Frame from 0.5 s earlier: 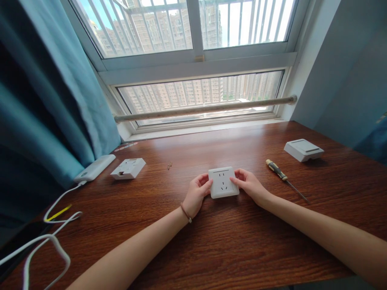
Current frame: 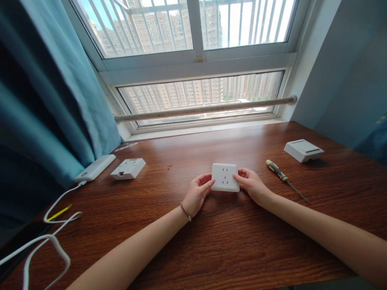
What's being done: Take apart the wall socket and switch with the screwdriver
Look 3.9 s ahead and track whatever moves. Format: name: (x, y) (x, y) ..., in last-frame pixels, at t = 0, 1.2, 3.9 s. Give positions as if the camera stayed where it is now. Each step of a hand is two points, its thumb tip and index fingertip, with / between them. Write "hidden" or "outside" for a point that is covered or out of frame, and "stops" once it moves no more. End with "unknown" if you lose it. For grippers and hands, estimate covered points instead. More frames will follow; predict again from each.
white five-hole socket panel: (225, 177) (154, 163) (154, 163)
left hand: (216, 180)/(215, 175) (141, 164)/(142, 164) (222, 187)/(228, 182)
right hand: (233, 175)/(233, 173) (230, 179)/(230, 176) (299, 132)/(311, 115)

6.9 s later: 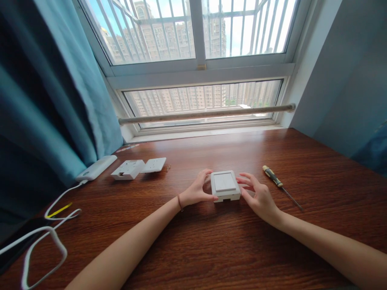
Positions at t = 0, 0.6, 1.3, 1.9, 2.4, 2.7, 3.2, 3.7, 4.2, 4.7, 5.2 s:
white square switch frame: (225, 183) (224, 183) (230, 172) (249, 166) (257, 162) stops
yellow and black screwdriver: (278, 182) (278, 182) (278, 182) (278, 182) (278, 182) (278, 182) (284, 171) (268, 155) (265, 160) (262, 164) (255, 176)
left hand: (217, 200)/(215, 172) (216, 199)/(214, 172) (225, 202)/(207, 165) (226, 198)/(218, 172) (223, 193)/(220, 173) (222, 194)/(219, 173) (220, 192)/(219, 174) (221, 194)/(221, 176) (223, 193)/(221, 174) (229, 194)/(227, 175) (229, 194)/(228, 175)
right hand: (241, 189)/(239, 176) (241, 190)/(238, 177) (243, 185)/(236, 182) (253, 172)/(253, 174) (261, 168)/(260, 168) (268, 173)/(282, 163) (276, 163)/(278, 164) (265, 155)/(272, 150) (269, 153)/(275, 149) (262, 159)/(269, 155) (260, 180)/(261, 179)

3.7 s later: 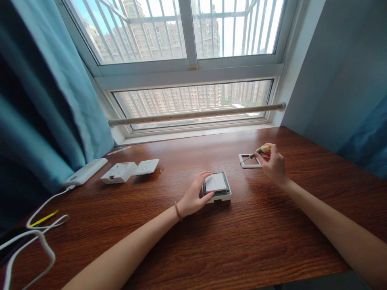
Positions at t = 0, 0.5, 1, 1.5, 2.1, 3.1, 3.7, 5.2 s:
white switch rocker cover: (220, 181) (220, 181) (220, 181) (220, 181) (220, 181) (218, 183) (224, 190) (252, 158)
yellow and black screwdriver: (256, 153) (253, 157) (249, 162) (244, 173) (239, 177) (241, 182) (239, 200) (238, 179)
left hand: (214, 193)/(214, 175) (215, 193)/(213, 173) (222, 193)/(220, 174) (221, 193)/(221, 174) (221, 194)/(220, 174) (220, 196)/(219, 174) (230, 206)/(222, 182) (216, 199)/(219, 178)
right hand: (255, 153)/(262, 148) (259, 151)/(265, 147) (252, 157)/(259, 153) (251, 177)/(252, 176) (247, 182)/(246, 182) (242, 189)/(249, 194) (239, 204)/(230, 195) (244, 184)/(239, 173)

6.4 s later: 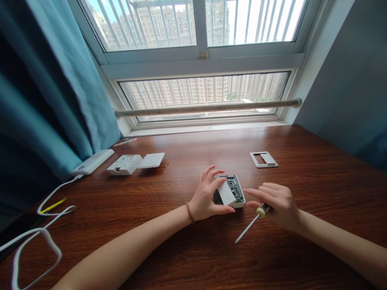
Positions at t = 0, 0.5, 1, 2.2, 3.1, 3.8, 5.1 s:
white switch rocker cover: (226, 193) (244, 177) (264, 157) (256, 160) stops
yellow and black screwdriver: (261, 213) (262, 202) (270, 163) (261, 161) (233, 163) (232, 164) (219, 166)
left hand: (233, 214)/(229, 181) (238, 220)/(231, 176) (234, 207)/(231, 177) (233, 206)/(228, 175) (219, 216)/(226, 175) stops
right hand: (251, 203)/(245, 191) (258, 191)/(248, 186) (270, 163)/(265, 160) (268, 162)/(271, 149) (236, 158)/(236, 148) (236, 163)/(234, 150) (222, 158)/(216, 145)

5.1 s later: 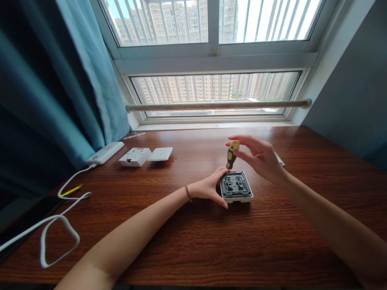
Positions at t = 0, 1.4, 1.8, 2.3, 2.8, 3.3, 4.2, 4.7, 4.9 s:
yellow and black screwdriver: (231, 160) (225, 155) (225, 156) (225, 155) (222, 157) (219, 156) (220, 153) (227, 156) (221, 156)
left hand: (228, 211)/(235, 170) (231, 154)/(233, 142) (236, 161)/(229, 152) (232, 155)/(233, 143) (233, 163)/(227, 152) (227, 160)/(229, 142) (232, 159)/(224, 149) (233, 164)/(234, 151) (234, 164)/(228, 150)
right hand: (235, 152)/(229, 140) (241, 199)/(237, 168) stops

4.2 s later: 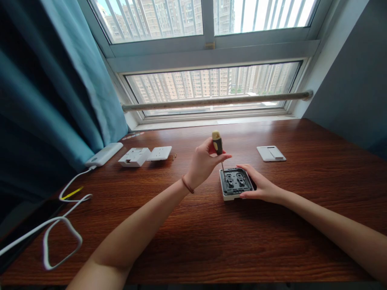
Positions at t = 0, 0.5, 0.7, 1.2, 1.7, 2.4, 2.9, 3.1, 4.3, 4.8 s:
left hand: (232, 156)/(223, 146) (232, 161)/(233, 148) (234, 161)/(227, 147) (229, 159)/(230, 142) (230, 157)/(230, 148) (231, 159)/(231, 146) (234, 159)/(227, 146) (233, 158)/(232, 148) (231, 159)/(230, 146) (232, 162)/(225, 148)

